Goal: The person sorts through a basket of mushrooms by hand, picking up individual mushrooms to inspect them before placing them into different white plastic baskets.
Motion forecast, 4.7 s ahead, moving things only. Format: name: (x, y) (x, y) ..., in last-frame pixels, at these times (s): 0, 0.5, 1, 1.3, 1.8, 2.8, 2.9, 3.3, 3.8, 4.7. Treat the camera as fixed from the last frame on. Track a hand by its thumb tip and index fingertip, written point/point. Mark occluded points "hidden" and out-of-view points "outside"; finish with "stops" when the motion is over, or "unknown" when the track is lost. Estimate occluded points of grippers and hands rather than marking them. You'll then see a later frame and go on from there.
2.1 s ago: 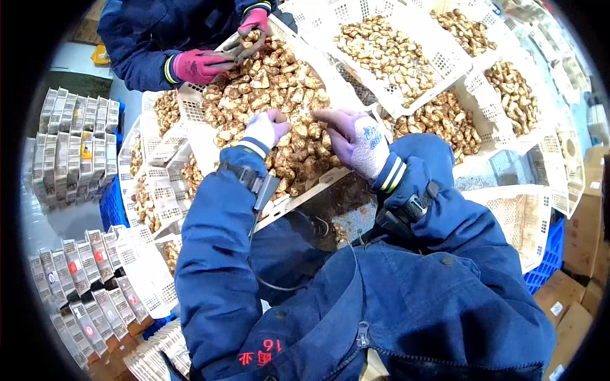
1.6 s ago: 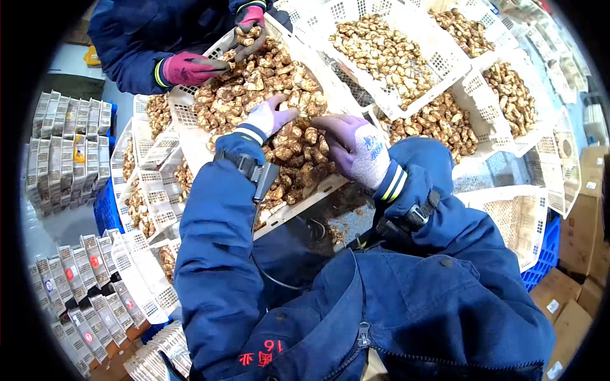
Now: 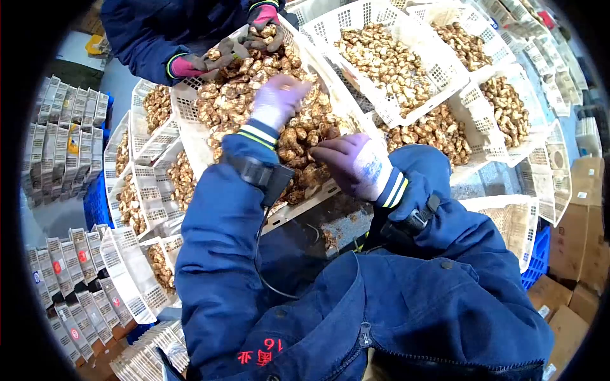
small bunch of pale brown mushrooms: (233, 105) (251, 120) (259, 153) (250, 156) (264, 184) (267, 205) (252, 215) (288, 221) hidden hidden
left hand: (302, 90)/(297, 84) (257, 100)/(263, 90) (265, 127)/(266, 106) (264, 160)/(259, 128) (284, 176)/(282, 157) (262, 181)/(268, 181) (237, 181)/(258, 187) (285, 185)/(303, 183) (281, 186)/(289, 189) (263, 127)/(258, 117)
right hand: (336, 166)/(316, 144) (332, 167)/(316, 144) (335, 162)/(318, 148) (314, 151)/(306, 131) (304, 170)/(290, 146) (309, 177)/(302, 160) (317, 170)/(307, 139) (325, 175)/(305, 128) (330, 176)/(305, 156) (332, 150)/(323, 136)

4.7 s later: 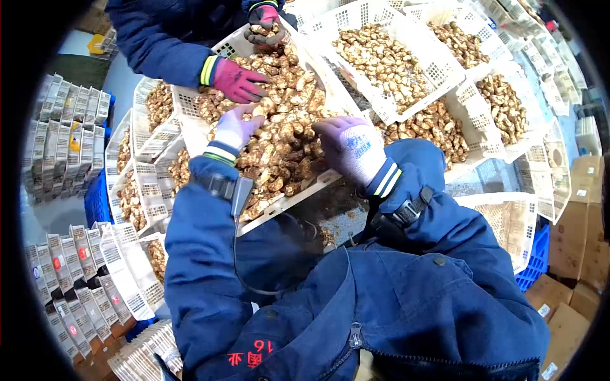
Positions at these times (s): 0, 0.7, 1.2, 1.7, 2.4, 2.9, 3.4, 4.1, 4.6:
small bunch of pale brown mushrooms: hidden (276, 213) (271, 208) (216, 251) (168, 291) (147, 305) hidden hidden hidden
pale mushroom with brown cap: hidden (274, 161) (269, 164) (227, 186) (139, 268) (133, 282) hidden hidden hidden
left hand: (261, 121)/(257, 112) (278, 183)/(294, 177) (271, 179)/(278, 174) (237, 200)/(236, 191) (144, 280)/(156, 267) (139, 293)/(148, 288) (180, 251)/(185, 251) (157, 158)/(163, 150) (312, 141)/(319, 118)
right hand: (327, 140)/(318, 127) (282, 167)/(268, 147) (280, 161)/(268, 148) (318, 134)/(303, 120) (318, 141)/(310, 132) (321, 140)/(312, 131) (320, 142)/(310, 132) (323, 136)/(315, 127) (360, 115)/(357, 91)

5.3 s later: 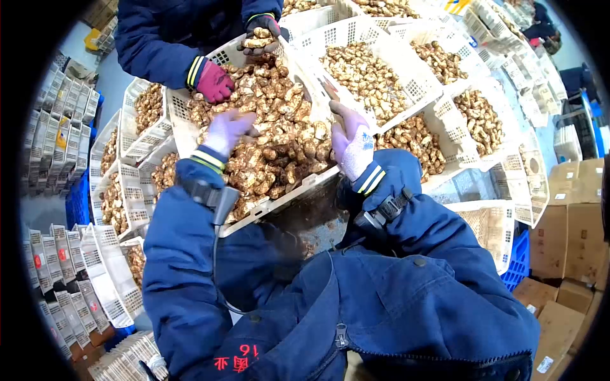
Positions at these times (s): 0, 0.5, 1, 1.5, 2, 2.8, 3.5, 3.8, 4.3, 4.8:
handful of thick brown mushrooms: hidden hidden hidden hidden (262, 169) (262, 190) (261, 180) (246, 182) (187, 207) (190, 211)
left hand: (257, 120)/(253, 121) (318, 138)/(317, 122) (321, 134)/(316, 123) (310, 127)/(302, 118) (256, 180)/(253, 167) (265, 195)/(270, 192) (268, 192)/(255, 170) (249, 195)/(236, 168) (163, 202)/(177, 180) (167, 204)/(176, 187)
right hand: (341, 123)/(335, 104) (337, 127)/(335, 105) (335, 126)/(333, 106) (337, 126)/(333, 106) (274, 161)/(271, 146) (279, 179)/(261, 155) (288, 172)/(270, 152) (320, 132)/(310, 119) (304, 135)/(293, 124) (285, 148)/(275, 138)

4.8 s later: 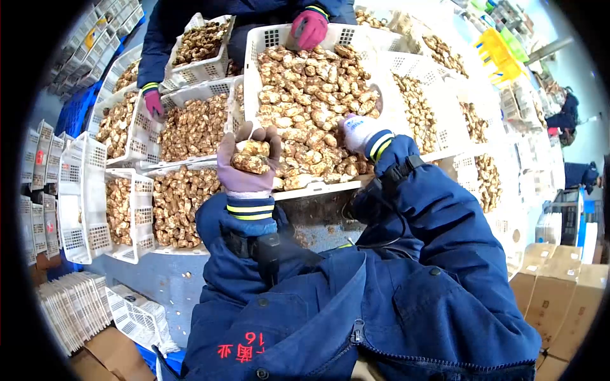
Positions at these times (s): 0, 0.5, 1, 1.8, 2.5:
handful of thick brown mushrooms: (251, 157) (257, 160) (263, 144) (286, 152) (319, 156)
long tan mushroom: hidden hidden hidden (330, 116) (340, 138)
left hand: (225, 137)/(247, 125) (238, 133)/(256, 135) (238, 116)/(261, 120) (289, 133)/(300, 125) (343, 154)/(327, 149)
right hand: (351, 140)/(342, 129) (377, 133)/(369, 125) (343, 98)/(329, 90) (339, 120)/(325, 102) (349, 143)/(340, 122)

